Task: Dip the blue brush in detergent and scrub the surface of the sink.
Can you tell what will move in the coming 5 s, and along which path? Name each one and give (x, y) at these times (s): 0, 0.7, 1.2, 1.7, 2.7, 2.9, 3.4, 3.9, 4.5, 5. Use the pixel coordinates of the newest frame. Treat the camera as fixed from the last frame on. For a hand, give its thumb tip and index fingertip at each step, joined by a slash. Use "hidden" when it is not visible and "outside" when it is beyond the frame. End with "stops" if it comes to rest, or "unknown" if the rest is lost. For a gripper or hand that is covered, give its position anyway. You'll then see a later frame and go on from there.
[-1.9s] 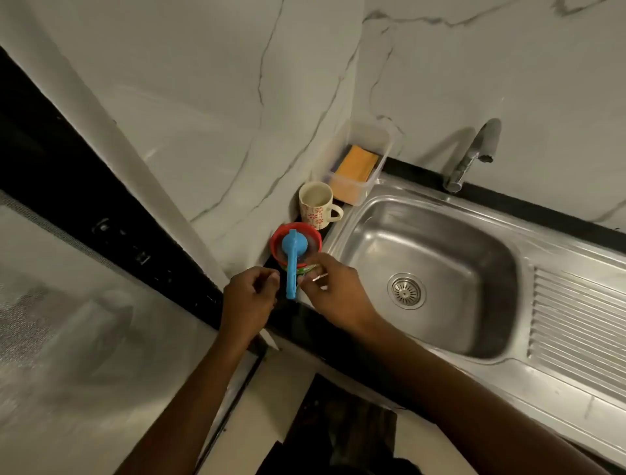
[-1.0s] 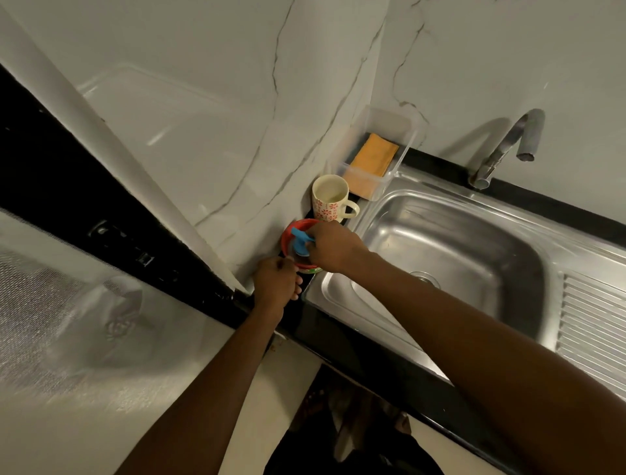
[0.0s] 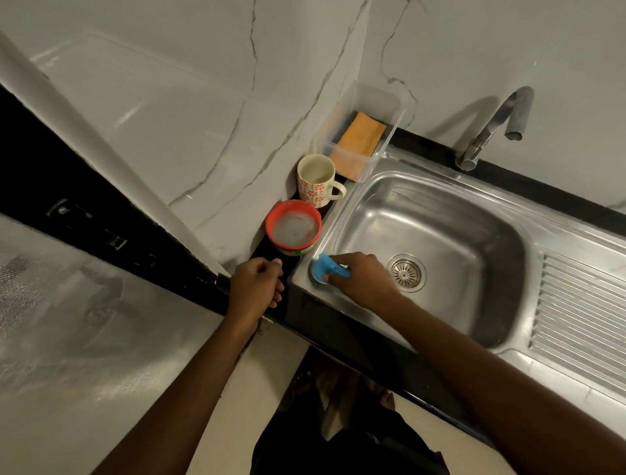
blue scrub brush: (331, 268) (370, 285) (374, 295) (360, 288) (426, 325) (357, 297) (482, 354) (490, 357) (497, 360) (500, 357)
left hand: (276, 262)/(280, 276) (319, 308)/(318, 320) (313, 291)/(314, 301) (322, 279)/(323, 289) (353, 269)/(351, 280) (352, 267)/(352, 279) (369, 281)/(369, 291) (394, 291)/(394, 302) (442, 303)/(439, 314) (464, 316)/(461, 327)
right hand: (324, 274)/(328, 256) (366, 292)/(369, 282) (369, 302)/(371, 293) (355, 296)/(358, 289) (418, 332)/(415, 314) (357, 308)/(357, 282) (469, 356)/(470, 347) (479, 360)/(482, 359) (485, 364)/(484, 354) (491, 358)/(498, 339)

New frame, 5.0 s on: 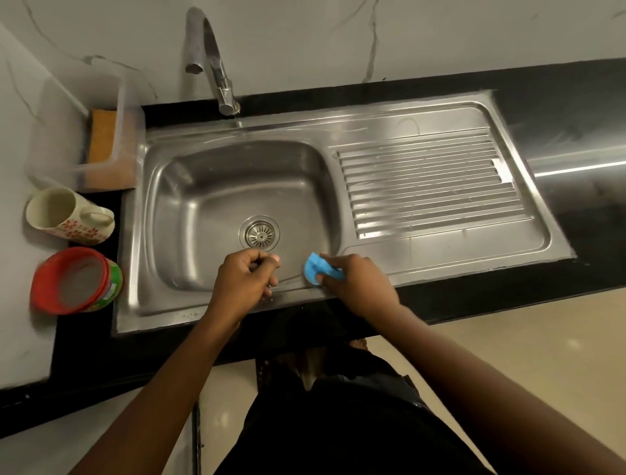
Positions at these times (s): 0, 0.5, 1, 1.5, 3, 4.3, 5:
blue scrub brush: (322, 268) (380, 248) (438, 252) (388, 274) (486, 228) (483, 249) (502, 240)
left hand: (274, 257)/(277, 268) (282, 258)/(285, 267) (290, 252)/(292, 263) (314, 247)/(316, 258) (357, 238)/(356, 250) (395, 229)/(394, 241) (407, 226)/(406, 237)
right hand: (318, 273)/(322, 252) (373, 253)/(379, 241) (433, 256)/(443, 242) (387, 280)/(392, 263) (482, 233)/(486, 223) (485, 255)/(491, 243) (500, 246)/(504, 236)

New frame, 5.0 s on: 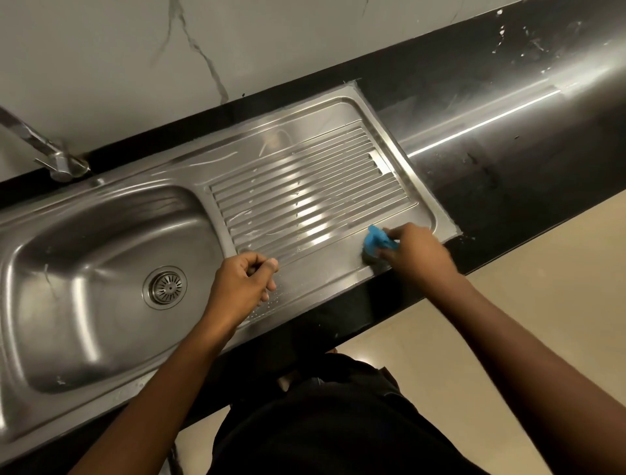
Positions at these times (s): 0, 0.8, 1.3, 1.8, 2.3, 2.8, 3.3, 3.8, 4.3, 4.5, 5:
blue scrub brush: (381, 241) (352, 258) (369, 253) (306, 275) (230, 295) (385, 243) (418, 222) (386, 235) (334, 248) (398, 216) (400, 235)
left hand: (273, 260)/(276, 271) (266, 264)/(271, 276) (249, 283)/(253, 295) (214, 293)/(220, 303) (200, 295)/(208, 305) (223, 282)/(228, 295) (267, 270)/(272, 282) (279, 259)/(283, 272) (288, 254)/(291, 266) (290, 255)/(292, 268) (299, 253)/(302, 264)
right hand: (378, 249)/(385, 235) (351, 266)/(354, 244) (365, 260)/(372, 239) (304, 285)/(308, 259) (231, 301)/(231, 273) (380, 256)/(389, 239) (414, 230)/(425, 215) (383, 242)/(391, 225) (331, 253)/(335, 231) (392, 222)/(401, 206) (400, 242)/(406, 222)

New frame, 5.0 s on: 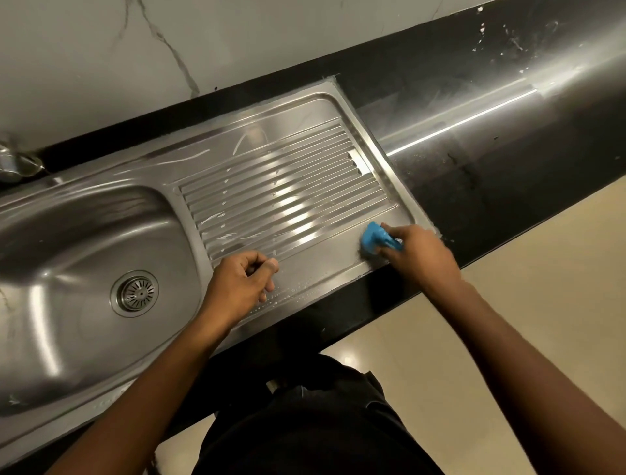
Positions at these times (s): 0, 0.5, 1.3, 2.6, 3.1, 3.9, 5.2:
blue scrub brush: (379, 238) (405, 207) (381, 245) (95, 313) outside outside (238, 235)
left hand: (273, 259)/(276, 271) (276, 257)/(279, 269) (277, 259)/(280, 271) (60, 363)/(72, 373) outside outside (119, 311)/(126, 324)
right hand: (379, 245)/(386, 225) (410, 215)/(412, 186) (376, 253)/(383, 239) (86, 312)/(94, 318) outside outside (227, 244)/(239, 223)

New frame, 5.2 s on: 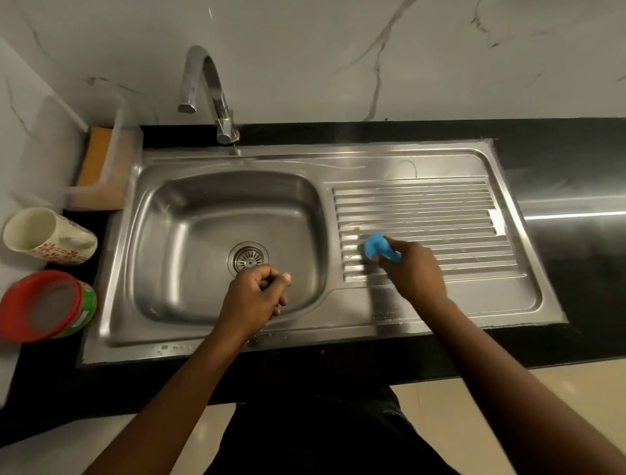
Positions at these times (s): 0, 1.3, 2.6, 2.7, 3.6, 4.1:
blue scrub brush: (382, 249) (395, 262) (382, 246) (364, 252) (456, 266) (477, 263)
left hand: (285, 275)/(286, 288) (334, 274)/(334, 288) (358, 270)/(359, 283) (359, 269)/(361, 283) (380, 266)/(379, 279) (390, 269)/(390, 280)
right hand: (373, 253)/(383, 239) (386, 268)/(396, 253) (375, 252)/(382, 238) (361, 257)/(369, 236) (450, 272)/(459, 257) (470, 269)/(481, 260)

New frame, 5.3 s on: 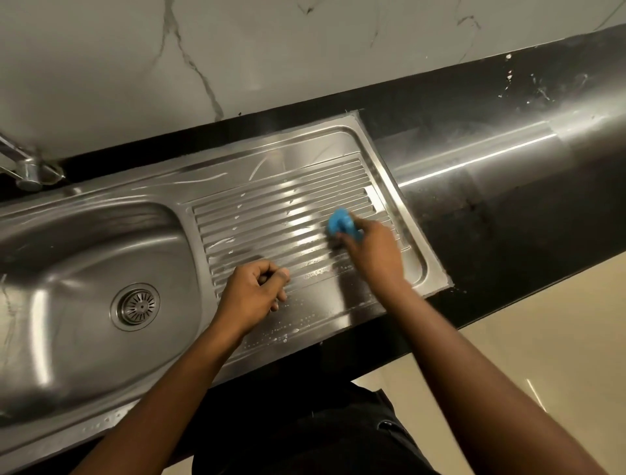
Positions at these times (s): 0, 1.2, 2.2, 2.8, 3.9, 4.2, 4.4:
blue scrub brush: (345, 224) (376, 212) (365, 193) (348, 210) (271, 235) (200, 265) (260, 242)
left hand: (284, 270)/(287, 281) (270, 261)/(274, 274) (270, 250)/(275, 260) (248, 262)/(254, 273) (198, 286)/(205, 299) (178, 293)/(185, 307) (173, 296)/(179, 312)
right hand: (338, 232)/(344, 218) (374, 220)/(383, 201) (357, 200)/(370, 187) (342, 217)/(351, 202) (268, 242)/(275, 226) (197, 272)/(201, 242) (253, 250)/(262, 228)

